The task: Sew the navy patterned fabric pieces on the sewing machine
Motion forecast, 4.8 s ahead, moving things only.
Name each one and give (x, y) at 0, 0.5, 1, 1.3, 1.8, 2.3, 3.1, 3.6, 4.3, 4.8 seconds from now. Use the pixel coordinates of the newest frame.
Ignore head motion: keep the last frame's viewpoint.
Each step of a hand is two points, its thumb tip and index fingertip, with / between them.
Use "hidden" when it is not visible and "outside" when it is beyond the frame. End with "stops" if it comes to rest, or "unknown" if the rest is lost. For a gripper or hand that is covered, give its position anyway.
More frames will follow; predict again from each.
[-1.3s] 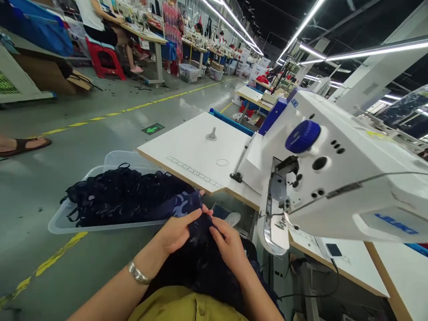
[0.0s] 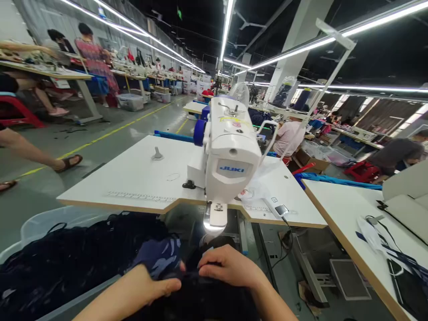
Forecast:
navy patterned fabric garment: (179, 272) (201, 228) (210, 216) (206, 217) (204, 216) (206, 214) (206, 216) (205, 215) (208, 221) (206, 217)
left hand: (180, 279)/(179, 266) (199, 212)/(201, 214) (215, 208)/(209, 207) (214, 209)/(209, 208) (214, 208)/(208, 208) (214, 210)/(207, 213) (205, 221)/(208, 216) (214, 209)/(209, 214) (215, 208)/(215, 209) (209, 202)/(207, 199)
right hand: (199, 269)/(195, 275) (221, 215)/(230, 224) (244, 184)/(243, 188) (236, 186)/(238, 186) (245, 186)/(241, 186) (227, 205)/(227, 205) (226, 211)/(221, 208) (225, 209)/(221, 208) (215, 209)/(212, 207) (230, 211)/(229, 209)

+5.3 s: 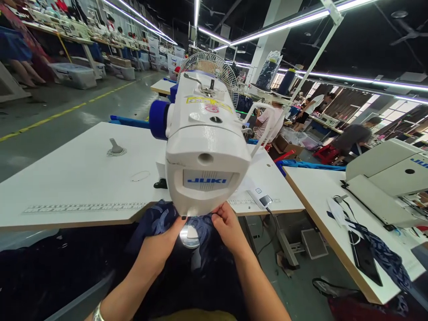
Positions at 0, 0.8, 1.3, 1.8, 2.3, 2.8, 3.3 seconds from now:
navy patterned fabric garment: (184, 228) (182, 229) (182, 228) (180, 230) (175, 242) (175, 247) (191, 285)
right hand: (213, 217)/(213, 214) (212, 216)/(209, 206) (212, 217)/(211, 212) (211, 216)/(211, 214) (207, 216)/(206, 215) (209, 217)/(210, 216) (245, 285)/(236, 288)

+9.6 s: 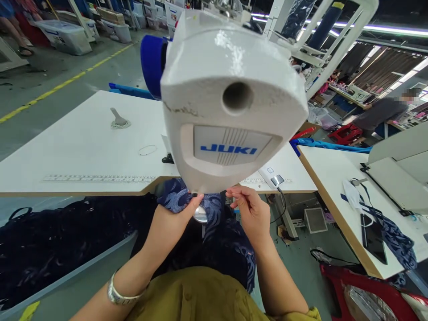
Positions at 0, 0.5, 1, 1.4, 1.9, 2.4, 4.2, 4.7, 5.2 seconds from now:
navy patterned fabric garment: (201, 210) (201, 214) (203, 214) (206, 215) (205, 212) (205, 211) (207, 211) (202, 216) (189, 224)
left hand: (203, 197)/(196, 195) (205, 197)/(198, 196) (206, 193)/(203, 191) (199, 191)/(199, 183) (198, 190)/(197, 183) (198, 188)/(198, 184) (199, 189)/(199, 182) (192, 191)/(189, 192) (113, 186)/(148, 194)
right hand: (237, 198)/(230, 193) (219, 200)/(211, 198) (210, 194)/(213, 182) (221, 193)/(220, 190) (222, 194)/(222, 191) (223, 194)/(223, 191) (225, 195)/(224, 192) (221, 194)/(223, 194) (217, 195)/(215, 183)

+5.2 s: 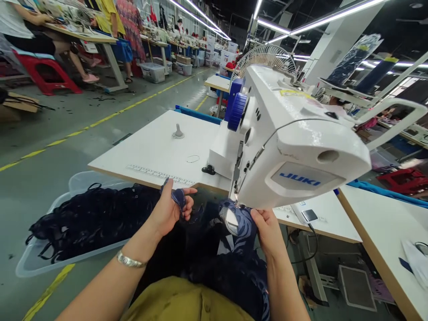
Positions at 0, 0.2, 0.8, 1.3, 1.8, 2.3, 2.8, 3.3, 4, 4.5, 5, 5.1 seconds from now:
navy patterned fabric garment: (224, 227) (222, 226) (220, 242) (248, 276) (244, 224) (244, 222) (241, 217) stops
left hand: (178, 179)/(195, 191) (191, 203)/(192, 199) (184, 242)/(185, 239) (229, 296)/(242, 286) (239, 210)/(229, 208) (234, 199)/(229, 203) (239, 202)/(233, 194) (241, 205)/(233, 202) (240, 207)/(234, 204) (242, 205)/(234, 206) stops
right hand: (252, 208)/(250, 196) (252, 208)/(249, 198) (258, 233)/(258, 237) (262, 271)/(247, 258) (257, 216)/(257, 214) (256, 215)/(255, 212) (266, 192)/(261, 194) unknown

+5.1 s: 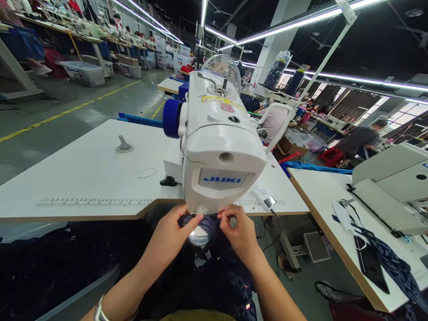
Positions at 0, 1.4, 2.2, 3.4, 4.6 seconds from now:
left hand: (202, 214)/(196, 217) (198, 211)/(195, 208) (193, 208)/(192, 201) (192, 208)/(192, 200) (190, 210)/(191, 210)
right hand: (223, 215)/(219, 217) (212, 209)/(211, 208) (218, 213)/(218, 210) (218, 213)/(217, 211) (217, 213)/(214, 209)

